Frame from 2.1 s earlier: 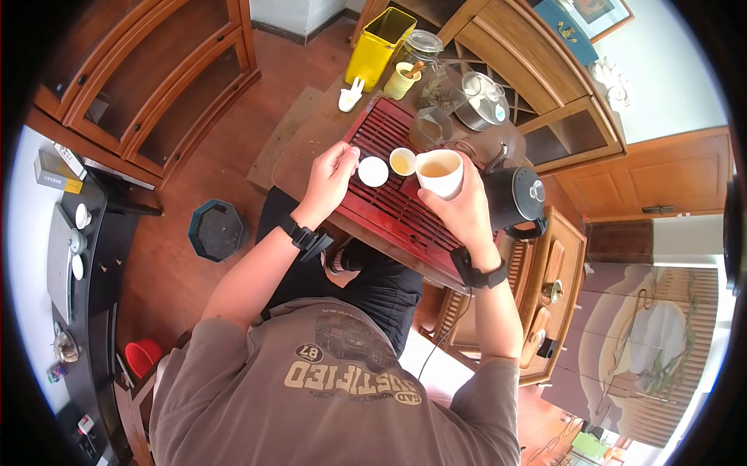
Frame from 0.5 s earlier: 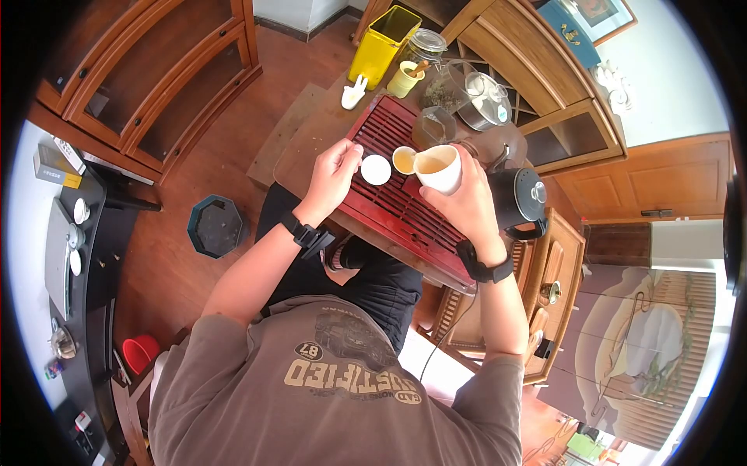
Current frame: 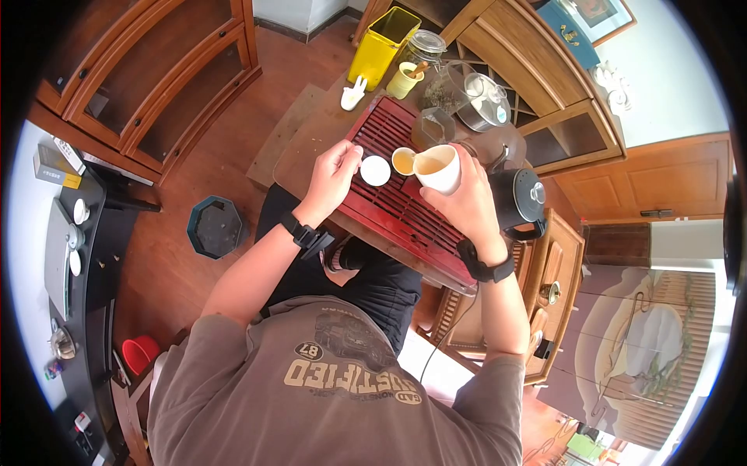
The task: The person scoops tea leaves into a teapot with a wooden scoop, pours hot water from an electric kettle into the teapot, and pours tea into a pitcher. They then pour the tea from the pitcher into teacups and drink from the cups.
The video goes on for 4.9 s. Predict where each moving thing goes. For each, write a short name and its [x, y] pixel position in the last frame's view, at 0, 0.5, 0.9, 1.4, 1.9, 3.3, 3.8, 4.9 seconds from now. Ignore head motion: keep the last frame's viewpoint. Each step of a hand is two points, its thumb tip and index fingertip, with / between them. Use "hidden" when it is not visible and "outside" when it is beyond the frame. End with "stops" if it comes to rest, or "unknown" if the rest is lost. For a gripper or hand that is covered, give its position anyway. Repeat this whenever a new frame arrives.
white-lined ceramic tea pitcher: [438, 169] [440, 168] [441, 167] [493, 154] [441, 194] [408, 176] stops
right hand: [429, 192]/[453, 145] [431, 190]/[455, 143] [429, 188]/[454, 145] [479, 160]/[506, 141] [423, 214]/[452, 169] [403, 202]/[417, 147] [405, 200]/[418, 145] [409, 199]/[420, 141]

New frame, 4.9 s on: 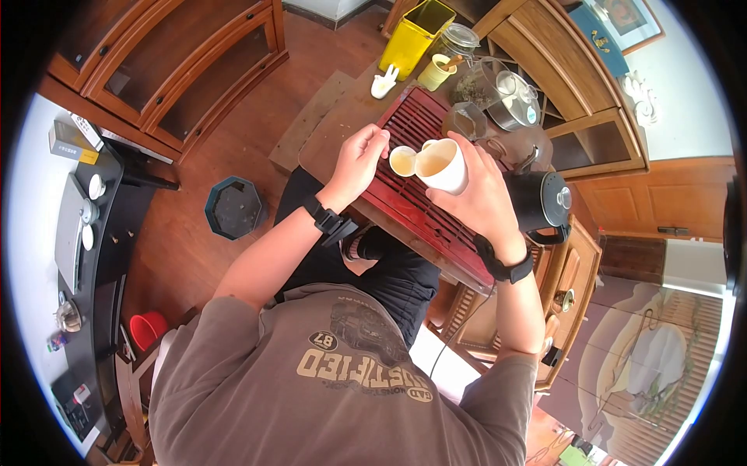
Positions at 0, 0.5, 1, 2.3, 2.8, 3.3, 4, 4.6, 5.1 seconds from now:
white-lined ceramic tea pitcher: [441, 167] [441, 168] [440, 168] [438, 165] [439, 164] [438, 163] [506, 229] [491, 237] [489, 236]
right hand: [439, 192]/[454, 134] [439, 192]/[453, 136] [437, 194]/[452, 135] [439, 192]/[447, 133] [439, 191]/[447, 131] [438, 190]/[448, 131] [485, 235]/[529, 215] [470, 240]/[510, 232] [468, 238]/[509, 232]

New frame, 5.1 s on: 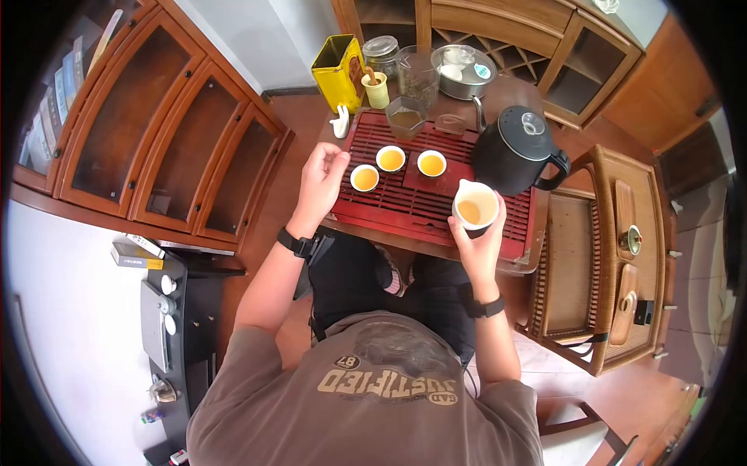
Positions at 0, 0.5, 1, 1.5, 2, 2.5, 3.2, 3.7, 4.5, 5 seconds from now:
small teacup: [391, 160] [391, 160] [391, 160] [391, 160] [388, 154] [370, 142] [369, 142] [368, 139] stops
left hand: [344, 155]/[342, 159] [377, 179]/[371, 151] [387, 179]/[374, 145] [394, 174]/[385, 148] [389, 166]/[382, 147] [372, 152]/[363, 135] [373, 153]/[362, 128] [369, 151]/[361, 133] [369, 146]/[362, 129] unknown

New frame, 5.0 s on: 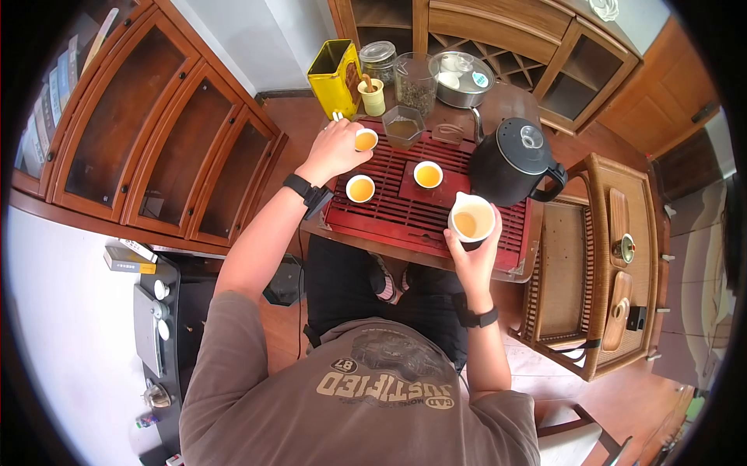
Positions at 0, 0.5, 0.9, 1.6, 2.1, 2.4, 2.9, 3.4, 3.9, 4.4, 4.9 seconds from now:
small teacup: [360, 189] [360, 189] [360, 189] [354, 184] [348, 175] stops

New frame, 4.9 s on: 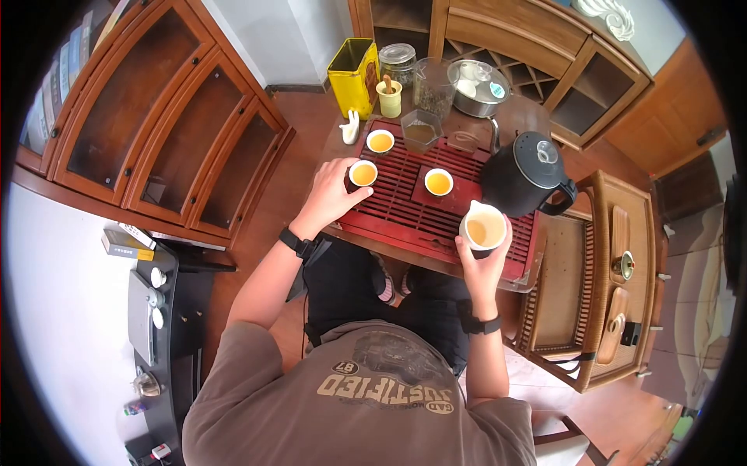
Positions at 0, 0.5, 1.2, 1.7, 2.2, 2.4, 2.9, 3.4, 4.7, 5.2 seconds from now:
small teacup: [362, 175] [365, 157] [407, 113] [414, 114] [419, 110] [423, 111] [430, 116] [434, 112] [376, 182] [374, 181]
left hand: [367, 191]/[359, 164] [374, 173]/[364, 146] [416, 128]/[406, 101] [416, 130]/[408, 99] [417, 125]/[418, 94] [416, 124]/[421, 97] [415, 123]/[434, 103] [416, 118]/[439, 101] [381, 199]/[373, 170] [402, 206]/[392, 165]

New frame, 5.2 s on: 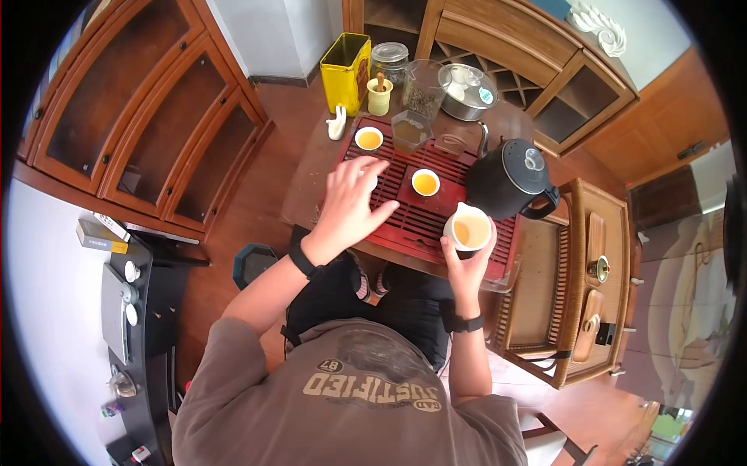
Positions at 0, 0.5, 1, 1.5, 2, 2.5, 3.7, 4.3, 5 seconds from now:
small teacup: [425, 183] [426, 184] [426, 193] [443, 320] [452, 375] [433, 310] [427, 179] [426, 177] [389, 113]
left hand: [392, 205]/[384, 163] [429, 199]/[421, 172] [429, 219]/[431, 180] [413, 360]/[477, 274] [416, 375]/[475, 324] [408, 346]/[469, 279] [424, 195]/[428, 168] [425, 194]/[426, 164] [399, 130]/[390, 105]

